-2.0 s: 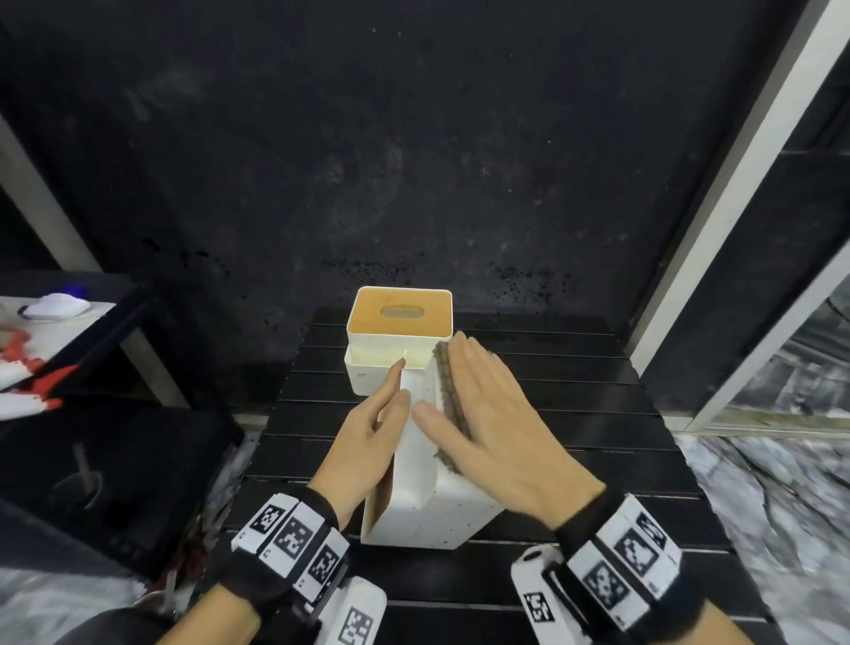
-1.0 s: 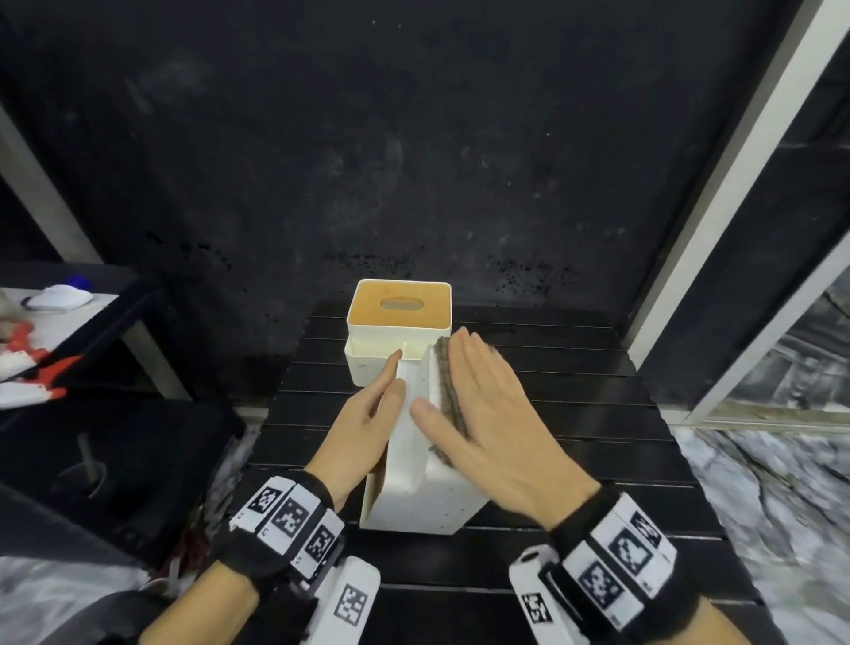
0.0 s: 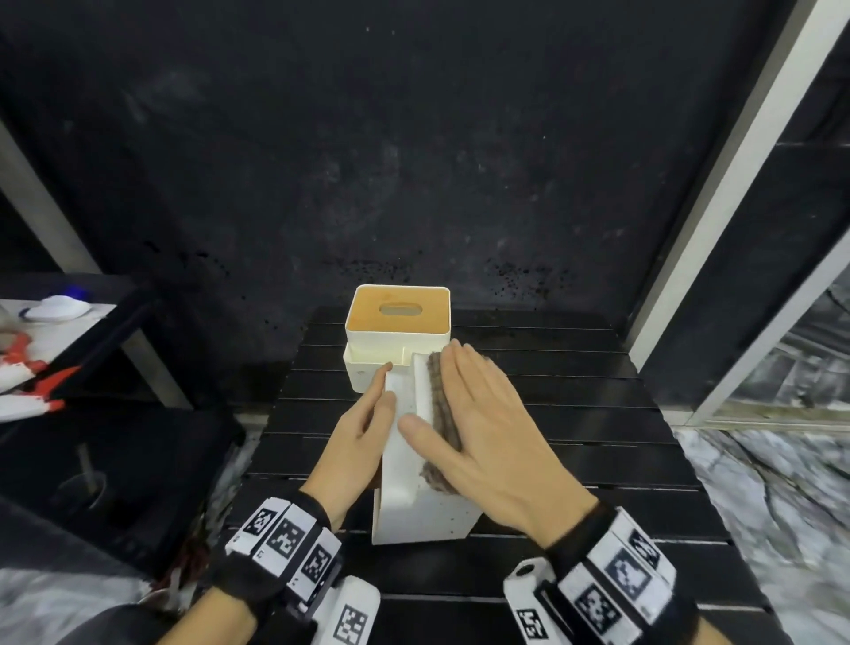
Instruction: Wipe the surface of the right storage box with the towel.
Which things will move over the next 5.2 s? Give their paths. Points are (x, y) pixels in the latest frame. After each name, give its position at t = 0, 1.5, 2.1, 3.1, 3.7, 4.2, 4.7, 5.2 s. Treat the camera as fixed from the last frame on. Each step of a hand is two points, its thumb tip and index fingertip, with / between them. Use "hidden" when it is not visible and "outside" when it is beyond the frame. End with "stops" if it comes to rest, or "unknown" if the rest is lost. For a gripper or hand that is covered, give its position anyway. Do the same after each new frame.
white storage box with wooden lid: (414, 465) (427, 464) (428, 452) (453, 462) (454, 463) (451, 459) (458, 445) (448, 462)
brown-gray towel: (440, 415) (460, 401) (466, 445) (482, 396) (499, 425) (504, 422) (521, 404) (517, 421)
left hand: (391, 392)/(391, 359) (415, 383)/(413, 348) (411, 383)/(409, 350) (425, 384)/(421, 357) (424, 389)/(417, 363) (433, 381)/(398, 384) (437, 388)/(397, 337) (400, 361)/(407, 357)
right hand: (406, 421)/(443, 341) (431, 416)/(466, 334) (441, 484)/(464, 372) (480, 396)/(488, 355) (490, 373)/(483, 344) (497, 384)/(493, 344) (521, 360)/(509, 322) (512, 392)/(503, 345)

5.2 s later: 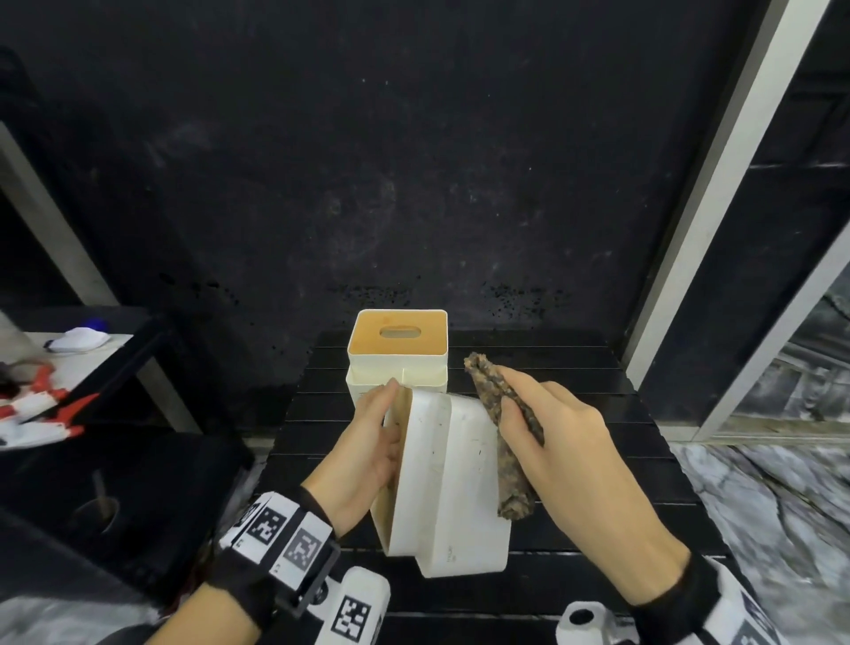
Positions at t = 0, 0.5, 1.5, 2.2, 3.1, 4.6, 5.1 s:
white storage box with wooden lid: (445, 479) (444, 471) (433, 453) (433, 466) (435, 466) stops
brown-gray towel: (505, 436) (483, 432) (467, 469) (474, 465) (477, 471) (477, 471) (487, 460)
left hand: (396, 382)/(404, 378) (400, 380)/(405, 386) (376, 454)/(422, 485) (427, 435)/(421, 375) (425, 438)/(426, 390) stops
right hand: (499, 409)/(490, 365) (488, 418)/(474, 359) (491, 547)/(479, 476) (480, 532)/(479, 473) (457, 522)/(461, 444) (434, 491)/(461, 425) (459, 473)/(474, 421)

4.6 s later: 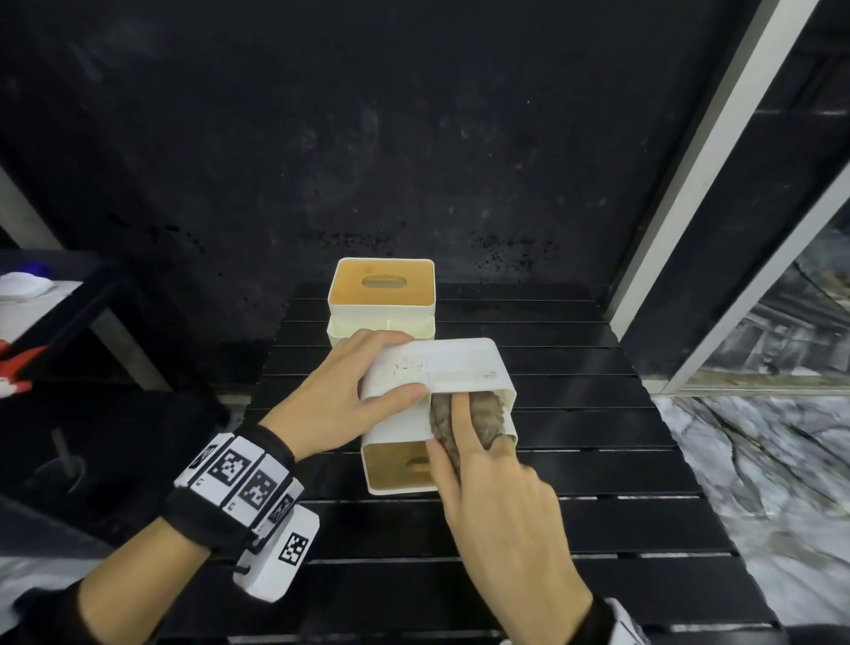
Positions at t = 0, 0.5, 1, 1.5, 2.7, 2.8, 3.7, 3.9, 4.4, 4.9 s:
white storage box with wooden lid: (428, 415) (432, 414) (445, 409) (449, 409) (448, 409) (447, 406) (449, 408) (448, 406) (436, 414) (437, 414)
brown-gray towel: (473, 420) (483, 409) (447, 451) (406, 422) (410, 432) (413, 432) (410, 423) (419, 440) (540, 407) (518, 371)
left hand: (420, 388)/(417, 340) (418, 387)/(413, 340) (438, 391)/(407, 356) (434, 382)/(434, 337) (430, 381)/(436, 335) (431, 381)/(435, 335) (428, 379)/(436, 335) (434, 380)/(435, 333) (416, 387)/(425, 339) (469, 477)/(430, 392)
right hand: (428, 441)/(455, 374) (454, 423)/(468, 371) (420, 494)/(426, 437) (385, 450)/(405, 404) (378, 463)/(390, 411) (391, 463)/(406, 413) (386, 448)/(393, 398) (404, 474)/(405, 430) (531, 438)/(518, 373) (506, 386)/(496, 342)

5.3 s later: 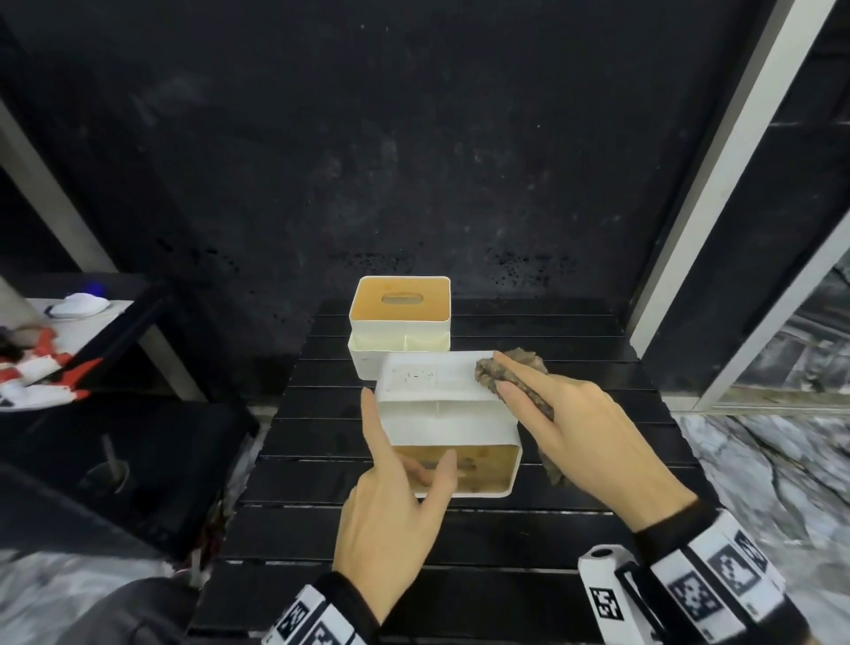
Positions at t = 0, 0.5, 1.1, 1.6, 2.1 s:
white storage box with wooden lid: (446, 423) (433, 424) (441, 421) (451, 452) (453, 448)
brown-gray towel: (515, 379) (485, 414) (503, 392) (483, 391) (478, 374)
left hand: (453, 457)/(365, 384) (401, 411)/(363, 346) (447, 470)/(395, 373) (427, 415)/(431, 366) (472, 517)/(426, 369)
right hand: (504, 393)/(493, 354) (481, 426)/(460, 385) (497, 407)/(488, 351) (463, 427)/(482, 351) (472, 398)/(477, 359)

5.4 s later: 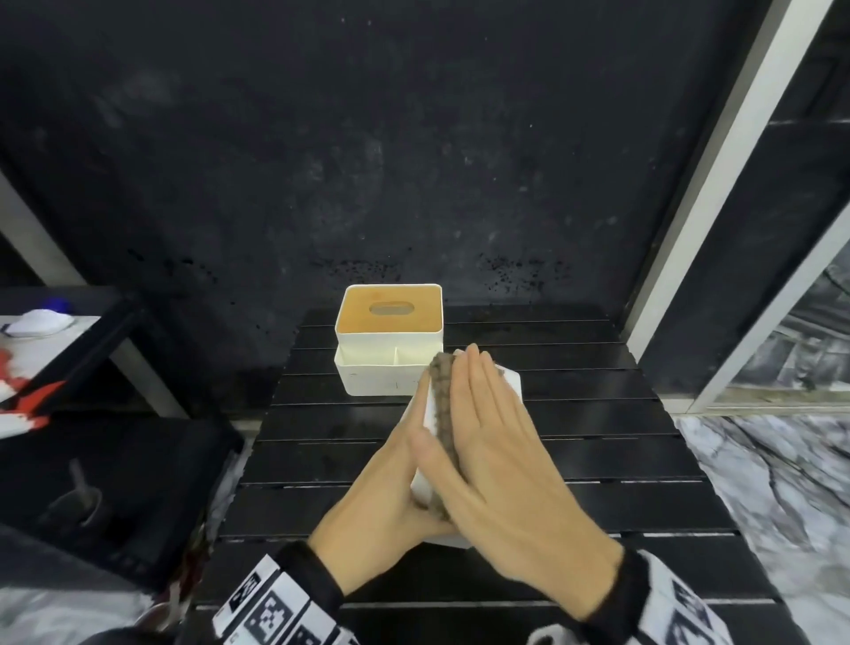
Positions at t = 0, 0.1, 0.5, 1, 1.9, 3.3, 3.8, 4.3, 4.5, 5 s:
white storage box with wooden lid: hidden (446, 455) (460, 451) (451, 448) (451, 446) (433, 443) (452, 447) (465, 451) (455, 464) (450, 466)
brown-gray towel: (444, 406) (470, 394) (490, 390) (478, 371) (474, 368) (452, 400) (484, 399) (510, 372) (508, 378) (500, 401)
right hand: (427, 434)/(462, 351) (454, 400)/(485, 336) (486, 401)/(503, 338) (468, 386)/(488, 330) (458, 397)/(482, 331) (446, 436)/(458, 356) (471, 401)/(484, 344) (515, 363)/(504, 321) (510, 374)/(505, 324) (500, 394)/(497, 347)

